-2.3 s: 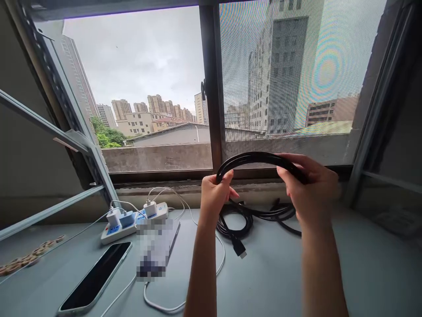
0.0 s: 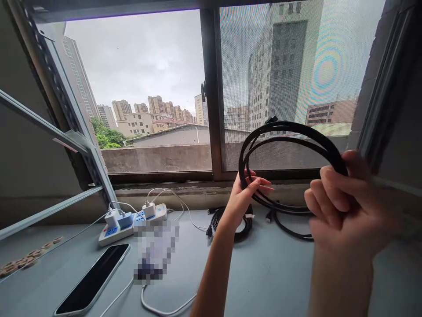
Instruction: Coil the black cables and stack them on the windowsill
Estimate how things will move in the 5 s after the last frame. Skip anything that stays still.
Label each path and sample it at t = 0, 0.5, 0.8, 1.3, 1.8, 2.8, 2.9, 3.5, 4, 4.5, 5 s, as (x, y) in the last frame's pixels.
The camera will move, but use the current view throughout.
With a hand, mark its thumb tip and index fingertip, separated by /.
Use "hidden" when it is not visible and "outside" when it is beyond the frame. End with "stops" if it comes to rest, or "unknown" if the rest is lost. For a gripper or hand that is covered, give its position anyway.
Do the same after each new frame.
black HDMI cable: (290, 167) (264, 164) (256, 177) (261, 185) (260, 186) (249, 186) (246, 186) (237, 187) (239, 186) (243, 191) (244, 193)
left hand: (265, 177)/(257, 177) (232, 163)/(237, 162) (228, 164)/(229, 164) (232, 169)/(238, 169) (237, 172)/(237, 177) (237, 167)/(218, 198) (227, 164)/(213, 201) (198, 159)/(193, 201) (191, 158)/(193, 202) (204, 159)/(198, 197) (219, 161)/(209, 192)
right hand: (323, 172)/(337, 158) (290, 162)/(304, 157) (260, 170)/(283, 139) (279, 160)/(280, 149) (280, 159)/(277, 151) (255, 164)/(263, 149) (254, 164)/(261, 149) (252, 166)/(256, 161) (257, 168)/(260, 166) (262, 169)/(253, 163) (247, 171)/(248, 161)

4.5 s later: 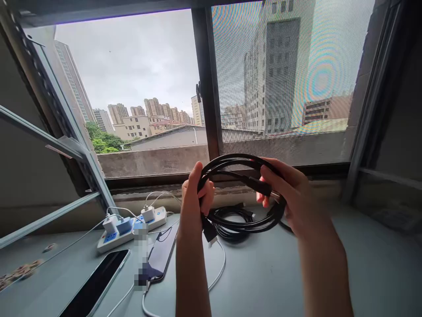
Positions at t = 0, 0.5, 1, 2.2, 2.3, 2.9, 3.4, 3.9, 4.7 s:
black HDMI cable: (240, 192) (241, 194) (244, 188) (251, 180) (250, 181) (232, 187) (225, 194) (222, 205) (222, 201)
left hand: (199, 161)/(195, 200) (215, 163)/(206, 194) (225, 174)/(212, 198) (228, 181)/(228, 187) (225, 179)/(227, 185) (215, 180)/(217, 185) (208, 184)/(208, 189) (213, 183)/(202, 206) (223, 177)/(205, 194)
right hand: (258, 169)/(249, 163) (244, 172)/(244, 161) (250, 164)/(252, 163) (263, 160)/(274, 160) (261, 160)/(272, 161) (248, 173)/(245, 167) (241, 176)/(239, 169) (238, 179)/(230, 171) (233, 176)/(227, 168)

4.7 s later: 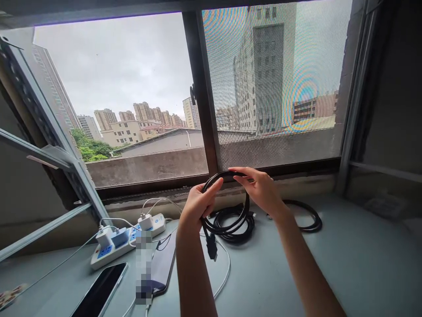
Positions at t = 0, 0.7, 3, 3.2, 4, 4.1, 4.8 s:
black HDMI cable: (226, 203) (232, 215) hidden hidden (237, 219) (235, 219) (231, 227)
left hand: (225, 179)/(208, 196) (220, 208)/(219, 212) unknown
right hand: (235, 177)/(228, 169) (239, 195)/(238, 193) (283, 184)/(283, 179) (287, 184)/(286, 179) (275, 214)/(275, 215) (272, 215)/(273, 215) (264, 208)/(266, 210)

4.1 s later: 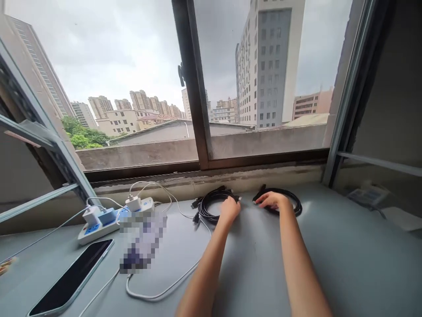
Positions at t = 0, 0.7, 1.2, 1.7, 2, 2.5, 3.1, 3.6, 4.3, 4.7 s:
black HDMI cable: (278, 202) (272, 204) (271, 179) (242, 196) (214, 206) (189, 205) (192, 190) (209, 177) (231, 169) (217, 194)
left hand: (240, 202)/(233, 201) (233, 194)/(224, 198) (217, 166)/(219, 172) (256, 158)/(256, 172) (223, 140)/(233, 158) (204, 141)/(211, 136) (147, 149)/(164, 155) (140, 144)/(148, 162) (174, 158)/(180, 162) (183, 143)/(196, 150)
right hand: (256, 202)/(257, 203) (249, 196)/(251, 198) (274, 150)/(273, 154) (242, 144)/(246, 160) (225, 167)/(225, 179) (207, 182)/(213, 200) (258, 136)/(250, 143) (295, 125)/(287, 140) (324, 124)/(308, 137) (214, 159)/(240, 131)

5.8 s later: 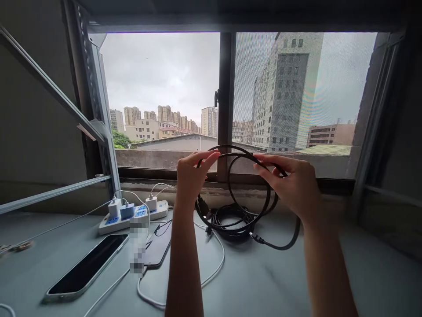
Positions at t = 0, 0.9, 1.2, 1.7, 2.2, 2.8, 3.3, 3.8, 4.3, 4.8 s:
black HDMI cable: (244, 192) (248, 196) (245, 196) (241, 195) (253, 192) (270, 193) (269, 189) (273, 206) (280, 198) (276, 195)
left hand: (218, 154)/(218, 156) (218, 157)/(213, 163) (214, 163)/(213, 171) (189, 161)/(190, 163) (177, 154)/(177, 155) (217, 173)/(227, 172) (210, 167)/(204, 178) (201, 169)/(194, 180) (226, 181)/(226, 191) (245, 220)/(235, 207)
right hand: (256, 166)/(253, 157) (266, 159)/(264, 156) (268, 160)/(266, 158) (297, 153)/(297, 149) unknown

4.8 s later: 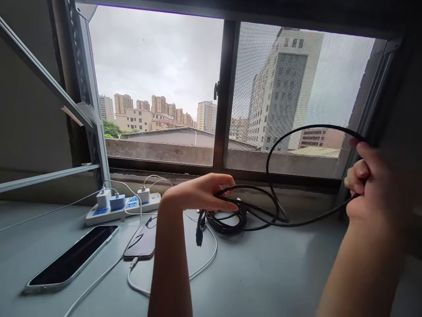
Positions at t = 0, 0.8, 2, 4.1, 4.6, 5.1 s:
black HDMI cable: (272, 189) (243, 209) (250, 202) (275, 194) (288, 206) (284, 192)
left hand: (241, 213)/(232, 200) (236, 156)/(222, 143) (231, 140)/(216, 165) (209, 167)/(200, 183) (244, 198)/(244, 212) (229, 190)/(229, 188)
right hand: (354, 145)/(344, 144) (264, 151)/(257, 149) (257, 169)/(254, 158) unknown

